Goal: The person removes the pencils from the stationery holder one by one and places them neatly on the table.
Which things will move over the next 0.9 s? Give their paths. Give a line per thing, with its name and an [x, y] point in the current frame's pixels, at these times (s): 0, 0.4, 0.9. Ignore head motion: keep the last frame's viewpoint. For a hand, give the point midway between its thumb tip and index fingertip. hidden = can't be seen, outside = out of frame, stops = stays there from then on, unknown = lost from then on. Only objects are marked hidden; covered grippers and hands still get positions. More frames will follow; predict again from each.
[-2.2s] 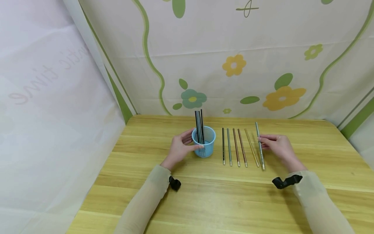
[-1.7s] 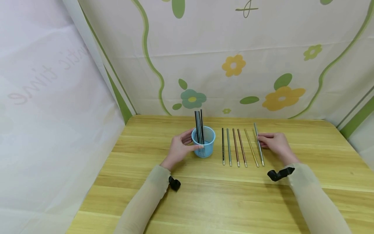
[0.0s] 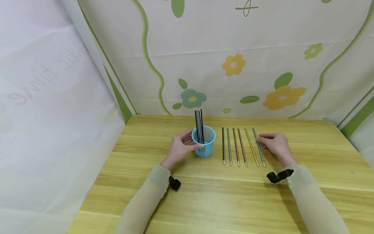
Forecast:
right hand: [260, 137] [260, 128] [249, 123]

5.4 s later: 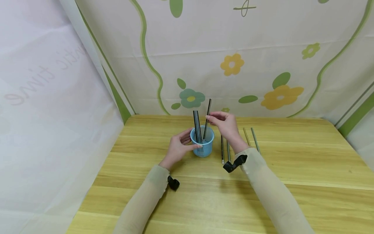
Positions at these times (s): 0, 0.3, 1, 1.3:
black pencil with white markings: [207, 121] [209, 120] [218, 115] [224, 114]
right hand: [207, 115] [209, 114] [220, 108] [227, 107]

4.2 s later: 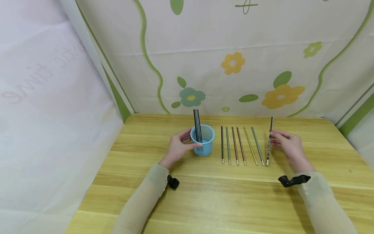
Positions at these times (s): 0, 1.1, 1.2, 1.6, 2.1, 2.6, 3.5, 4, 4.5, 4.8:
right hand: [273, 132] [273, 134] [273, 135] [270, 138] [269, 139] [268, 139] [269, 132] [254, 119] [220, 117] [209, 120]

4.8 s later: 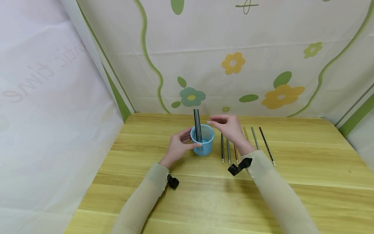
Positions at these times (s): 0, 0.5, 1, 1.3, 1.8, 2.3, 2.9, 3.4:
black pencil with white markings: [200, 126] [200, 126] [200, 126] [199, 126] [202, 125] [205, 123] [210, 119] [217, 114]
right hand: [209, 120] [201, 123] [199, 124] [199, 124] [201, 120] [204, 117] [211, 113] [220, 106]

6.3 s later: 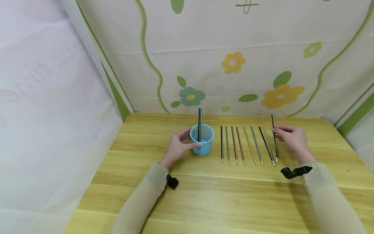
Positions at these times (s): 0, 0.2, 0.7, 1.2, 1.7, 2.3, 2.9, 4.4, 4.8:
black pencil with white markings: [275, 138] [278, 139] [280, 143] [278, 145] stops
right hand: [275, 128] [278, 129] [280, 134] [276, 136] [275, 136] [275, 136] [276, 135] [254, 124] [237, 124]

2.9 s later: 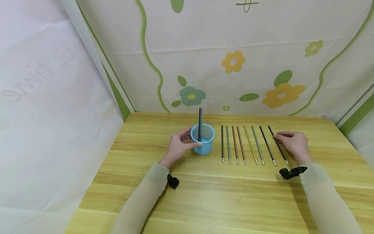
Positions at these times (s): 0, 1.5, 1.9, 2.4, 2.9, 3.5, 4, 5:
right hand: [278, 134] [255, 124] [237, 124] [216, 124] [206, 122] [201, 122] [200, 122] [204, 117]

